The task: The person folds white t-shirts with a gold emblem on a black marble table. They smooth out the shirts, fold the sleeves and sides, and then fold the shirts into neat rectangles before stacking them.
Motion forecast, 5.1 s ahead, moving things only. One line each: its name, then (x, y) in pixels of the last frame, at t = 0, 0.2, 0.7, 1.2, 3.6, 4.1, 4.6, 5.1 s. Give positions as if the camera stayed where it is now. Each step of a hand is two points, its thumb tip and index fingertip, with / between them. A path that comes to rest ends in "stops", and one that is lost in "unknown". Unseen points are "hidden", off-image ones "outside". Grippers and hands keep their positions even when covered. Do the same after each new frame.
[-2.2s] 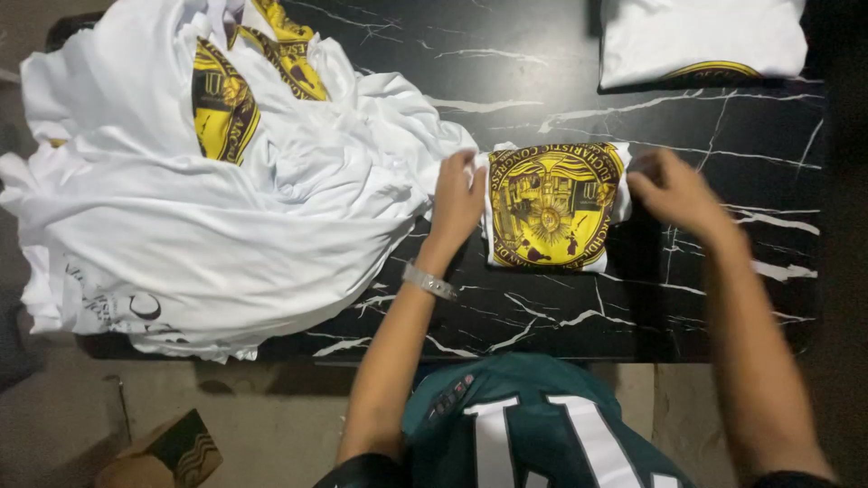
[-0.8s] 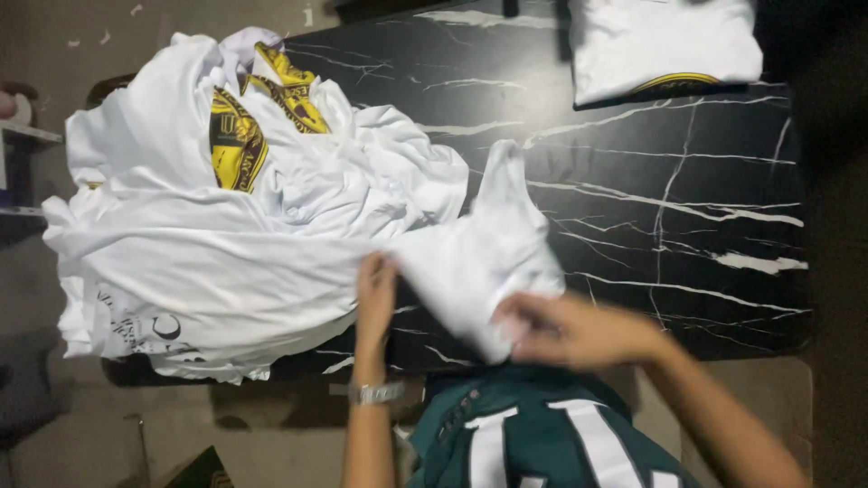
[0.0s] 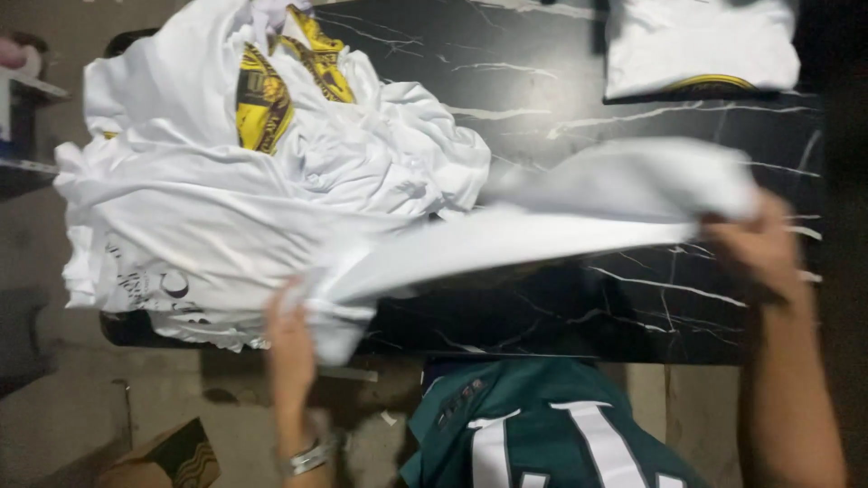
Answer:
white t-shirt with gold emblem: (542, 224) (532, 275) (459, 177) (460, 182) (510, 135) (484, 282) (498, 215) (459, 194)
left hand: (303, 303)/(298, 281) (154, 324)/(155, 311) (210, 179)/(177, 166) (281, 190)/(265, 192) (59, 190)/outside (31, 314)/(19, 290) (170, 164)/(131, 160) (216, 146)/(182, 144)

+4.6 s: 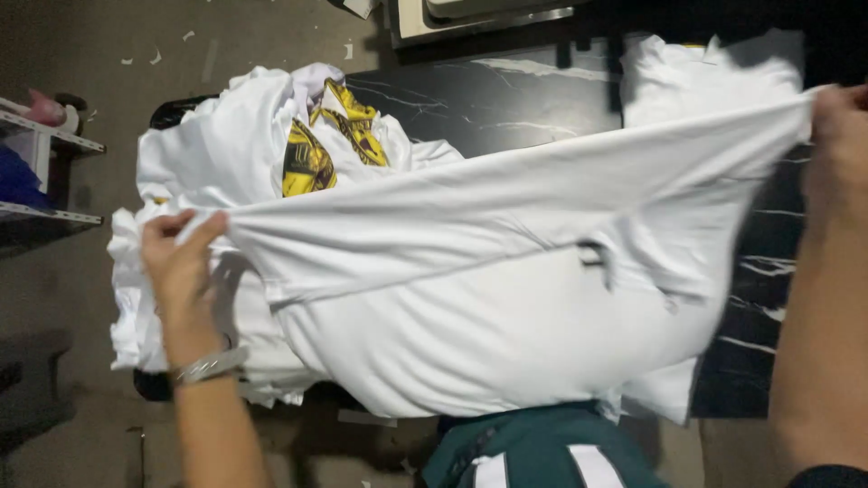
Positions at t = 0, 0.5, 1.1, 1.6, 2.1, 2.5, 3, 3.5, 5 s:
white t-shirt with gold emblem: (522, 264) (484, 245) (485, 234) (480, 235) (482, 234) (488, 237) (470, 248) (470, 264) (469, 228)
left hand: (219, 219)/(184, 215) (260, 200)/(229, 198) (561, 222)/(575, 206) (568, 170)/(560, 173) (567, 189)/(552, 162) (403, 321)/(363, 328) (356, 370)/(333, 371) (304, 414)/(300, 396) (293, 272)/(259, 260)

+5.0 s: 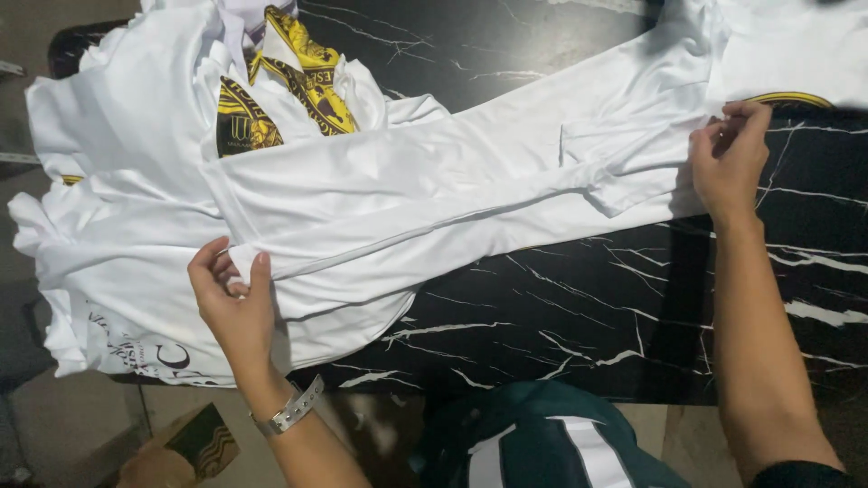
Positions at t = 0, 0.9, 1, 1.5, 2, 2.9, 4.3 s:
white t-shirt with gold emblem: (475, 190) (478, 191) (473, 188) (550, 163) (554, 168) (573, 165) (561, 158)
left hand: (265, 255)/(223, 242) (265, 250)/(246, 236) (268, 249)/(242, 219) (486, 160)/(456, 124) (466, 249)/(437, 200) (443, 274)/(417, 213) (407, 143)/(397, 133)
right hand: (701, 135)/(731, 115) (435, 189)/(426, 134) (417, 176)/(405, 126) (506, 138)/(472, 130) (501, 148)/(461, 129) (495, 132)/(489, 108) (515, 198)/(537, 183)

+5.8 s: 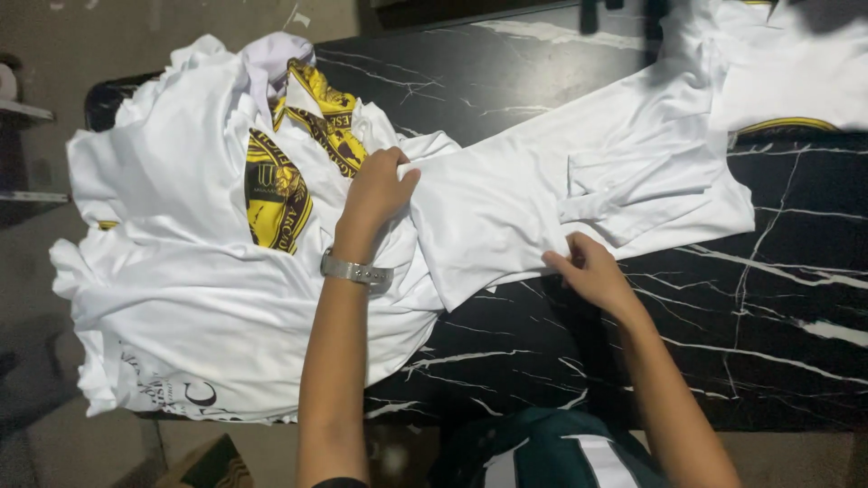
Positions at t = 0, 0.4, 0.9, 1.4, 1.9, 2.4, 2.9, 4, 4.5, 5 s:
white t-shirt with gold emblem: (570, 190) (578, 189) (588, 198) (675, 186) (726, 176) (706, 154) (664, 166) (769, 98) (805, 80) (774, 76)
left hand: (416, 173)/(404, 164) (417, 173)/(396, 155) (428, 170)/(414, 156) (615, 93)/(612, 79) (764, 71)/(760, 54) (626, 189)/(577, 144) (599, 225)/(576, 218) (672, 152)/(694, 147) (708, 153)/(733, 140) (713, 158)/(712, 104)
right hand: (547, 256)/(560, 257) (530, 281)/(556, 245) (467, 293)/(463, 272) (667, 244)/(676, 227) (788, 220)/(800, 211) (759, 174)/(787, 156) (598, 148)/(570, 103) (849, 133)/(848, 122) (843, 176)/(845, 125) (806, 116)/(829, 61)

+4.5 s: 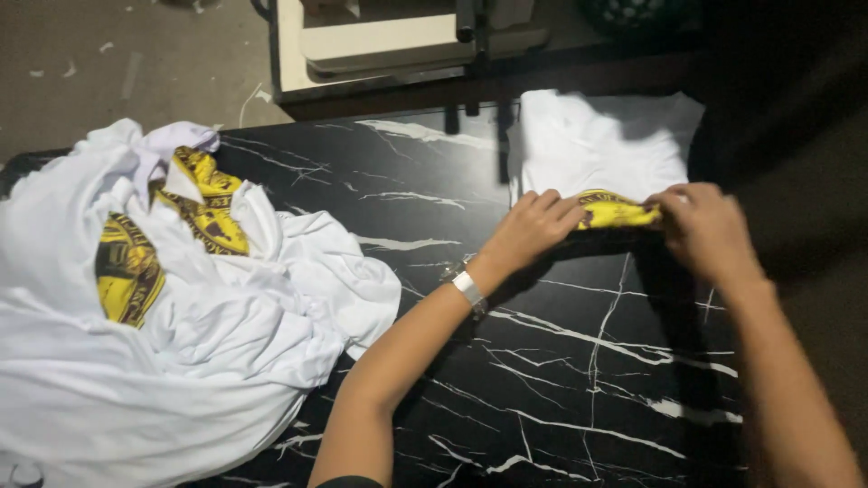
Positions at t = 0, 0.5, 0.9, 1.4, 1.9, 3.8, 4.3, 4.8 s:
white t-shirt with gold emblem: (601, 163) (581, 159) (563, 141) (600, 149) stops
white t-shirt with gold emblem and black lettering: (122, 413) (122, 413) (122, 413) (174, 385) (208, 339) (626, 343) (564, 433) (490, 398)
left hand: (563, 219)/(577, 207) (561, 223)/(553, 180) (416, 266)/(380, 225) (172, 341)/(142, 333) (216, 354)/(215, 342) (446, 321)/(446, 298) outside (111, 394)/(109, 388)
right hand: (668, 232)/(657, 192) (630, 186)/(636, 144) (533, 160)/(548, 124) (236, 337)/(219, 282) (284, 308)/(280, 292) unknown

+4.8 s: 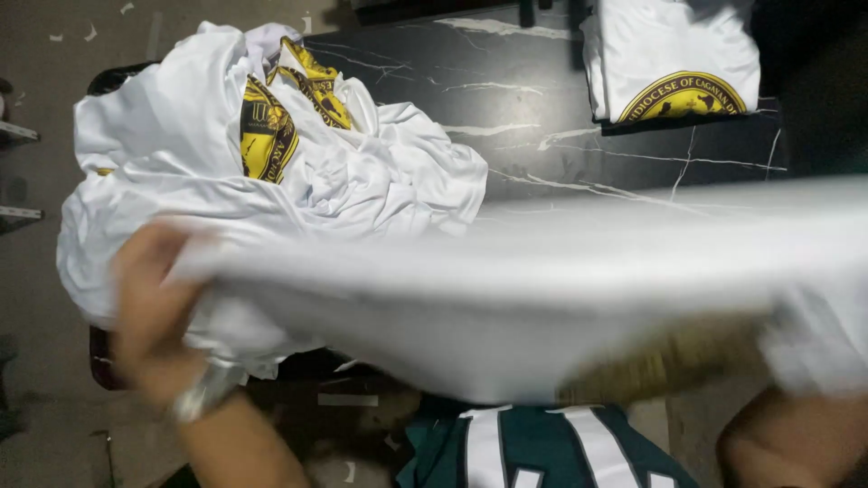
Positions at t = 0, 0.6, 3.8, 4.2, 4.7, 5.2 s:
white t-shirt with gold emblem and black lettering: (542, 298) (501, 234) hidden hidden hidden (477, 136)
left hand: (212, 249)/(207, 246) (316, 156)/(295, 131) unknown
right hand: (835, 101)/(834, 99) (663, 106)/(670, 98) unknown

